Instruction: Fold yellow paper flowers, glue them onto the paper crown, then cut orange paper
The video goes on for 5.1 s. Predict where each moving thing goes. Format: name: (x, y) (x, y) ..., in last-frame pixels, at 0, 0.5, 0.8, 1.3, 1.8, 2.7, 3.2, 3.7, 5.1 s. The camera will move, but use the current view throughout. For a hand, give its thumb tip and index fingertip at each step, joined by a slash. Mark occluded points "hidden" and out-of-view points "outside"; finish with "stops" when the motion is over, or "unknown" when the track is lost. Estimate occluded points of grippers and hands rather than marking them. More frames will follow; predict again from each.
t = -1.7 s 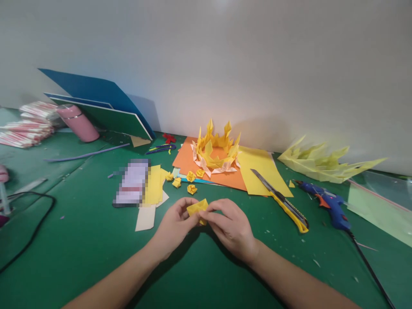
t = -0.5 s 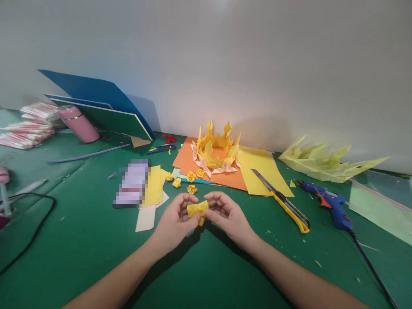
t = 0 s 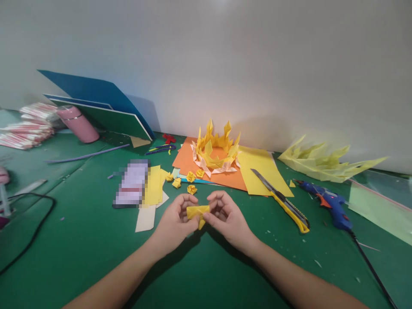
yellow origami paper flower: (198, 214) (200, 216) (201, 218) (199, 214) (198, 213) (199, 213) (202, 213) (203, 212) (201, 205)
left hand: (203, 218)/(197, 205) (206, 221)/(197, 206) (208, 221)/(199, 208) (205, 219)/(197, 204) (204, 217)/(196, 204) (205, 214)/(192, 198) (205, 213)/(193, 199) (203, 213)/(192, 202) (207, 207)/(208, 210)
right hand: (204, 215)/(208, 201) (204, 215)/(210, 206) (205, 216)/(214, 207) (204, 213)/(203, 212) (204, 212)/(202, 214) (209, 216)/(202, 216) (210, 213)/(208, 210) (206, 212)/(207, 215) (206, 208)/(207, 213)

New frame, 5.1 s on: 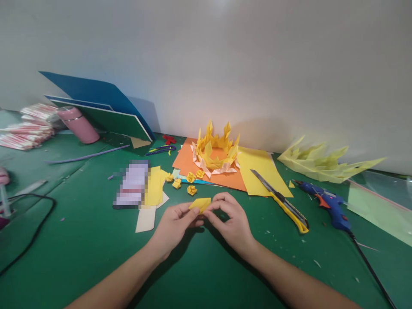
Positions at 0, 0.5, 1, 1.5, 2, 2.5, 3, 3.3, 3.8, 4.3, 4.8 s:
yellow origami paper flower: (201, 205) (203, 206) (203, 207) (206, 205) (204, 212) (203, 220) (203, 219) (203, 218) (197, 217) (199, 222) (200, 211)
left hand: (207, 207)/(208, 211) (208, 211)/(209, 211) (209, 215)/(209, 212) (209, 216)/(200, 207) (203, 212)/(198, 214) (206, 215)/(197, 219) (206, 212)/(199, 217) (207, 212)/(201, 216) (202, 211)/(197, 216) (201, 210)/(197, 221) (207, 214)/(204, 213)
right hand: (206, 209)/(207, 214) (207, 210)/(210, 216) (206, 212)/(214, 206) (206, 208)/(211, 209) (205, 212)/(209, 207) (207, 213)/(205, 217) (204, 215)/(207, 218) (204, 213)/(208, 216) (200, 215)/(201, 214) (196, 221)/(205, 221) (203, 213)/(210, 215)

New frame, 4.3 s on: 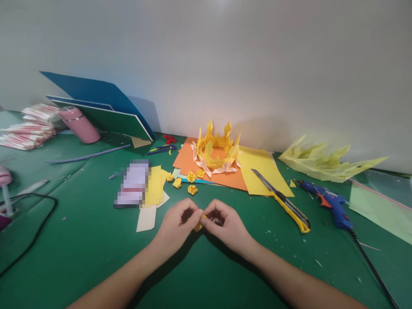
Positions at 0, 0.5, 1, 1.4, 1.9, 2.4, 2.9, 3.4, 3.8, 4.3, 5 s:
yellow origami paper flower: (200, 221) (201, 211) (201, 217) (201, 217) (204, 214) (205, 216) (207, 223) (209, 232) (210, 234) (211, 234) (208, 222)
left hand: (202, 210)/(197, 220) (208, 214)/(205, 213) (209, 216)/(203, 217) (209, 214)/(204, 214) (207, 211)/(202, 210) (205, 214)/(203, 211) (205, 217)/(209, 219) (207, 225)/(208, 228) (206, 226)/(208, 228) (205, 228)/(204, 233) (212, 223)/(204, 218)
right hand: (196, 220)/(206, 220) (203, 213)/(210, 215) (208, 212)/(208, 215) (208, 213)/(203, 216) (214, 203)/(209, 204) (207, 213)/(205, 213) (207, 217)/(207, 215) (209, 227)/(208, 226) (211, 228)/(207, 227) (210, 227)/(210, 229) (210, 216)/(214, 221)

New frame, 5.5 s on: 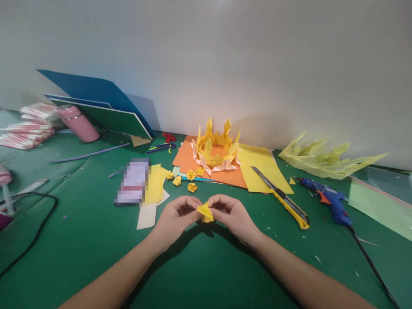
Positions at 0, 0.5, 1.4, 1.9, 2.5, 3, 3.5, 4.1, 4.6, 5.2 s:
yellow origami paper flower: (205, 213) (205, 215) (204, 217) (205, 219) (204, 215) (201, 206) (204, 207) (201, 207) (198, 203) (202, 204)
left hand: (206, 213)/(199, 212) (205, 214)/(199, 206) (206, 217)/(202, 211) (206, 218)/(201, 214) (204, 214)/(197, 210) (203, 208)/(194, 206) (205, 211)/(195, 209) (203, 210)/(195, 207) (188, 206)/(197, 212) (193, 208)/(201, 208)
right hand: (205, 212)/(207, 208) (205, 214)/(209, 211) (199, 220)/(211, 217) (204, 219)/(212, 216) (200, 216)/(209, 213) (206, 212)/(205, 211) (209, 211)/(209, 216) (207, 208)/(207, 203) (208, 203)/(206, 211) (209, 206)/(209, 211)

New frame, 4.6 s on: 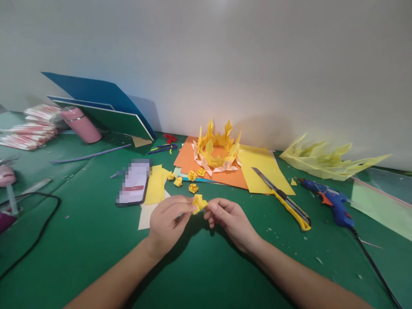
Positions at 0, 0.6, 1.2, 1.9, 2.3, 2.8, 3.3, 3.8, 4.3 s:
yellow origami paper flower: (199, 203) (203, 205) (203, 215) (206, 209) (205, 207) (202, 212) (204, 207) (204, 209) (206, 214)
left hand: (189, 206)/(198, 213) (194, 209)/(202, 208) (206, 207)/(200, 209) (208, 213)/(205, 203) (207, 208)/(205, 203) (206, 205)/(205, 209) (206, 214)/(207, 204) (204, 214)/(203, 206) (206, 209)/(204, 214)
right hand: (209, 203)/(207, 212) (210, 207)/(210, 212) (209, 217)/(203, 220) (212, 207)/(210, 213) (211, 207)/(209, 213) (208, 215)/(205, 218) (210, 207)/(208, 212) (211, 210)/(209, 213) (208, 215)/(207, 221)

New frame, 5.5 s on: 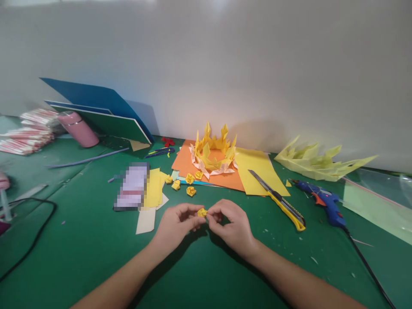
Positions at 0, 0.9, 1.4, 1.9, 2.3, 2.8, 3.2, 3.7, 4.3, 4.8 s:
yellow origami paper flower: (202, 213) (203, 220) (208, 230) (211, 219) (207, 214) (212, 231) (217, 248) (224, 274) stops
bunch of small yellow paper flowers: (185, 182) (185, 182) (185, 182) (185, 182) (185, 182) (191, 180) (204, 188) (249, 264) (245, 260) (245, 260)
left hand: (204, 218)/(204, 211) (211, 227)/(207, 224) (220, 240)/(214, 239) (218, 226)/(217, 217) (210, 217)/(211, 205) (187, 177)/(195, 171) (207, 195)/(210, 182) (248, 237)/(254, 231) (203, 178)/(201, 173) (206, 183)/(207, 181)
right hand: (209, 213)/(209, 221) (209, 227)/(211, 233) (215, 239)/(218, 242) (226, 168)/(236, 141) (226, 163)/(233, 136) (270, 212)/(275, 188) (292, 206)/(298, 190) (259, 204)/(250, 191) (239, 222)/(223, 209) (222, 164)/(215, 139)

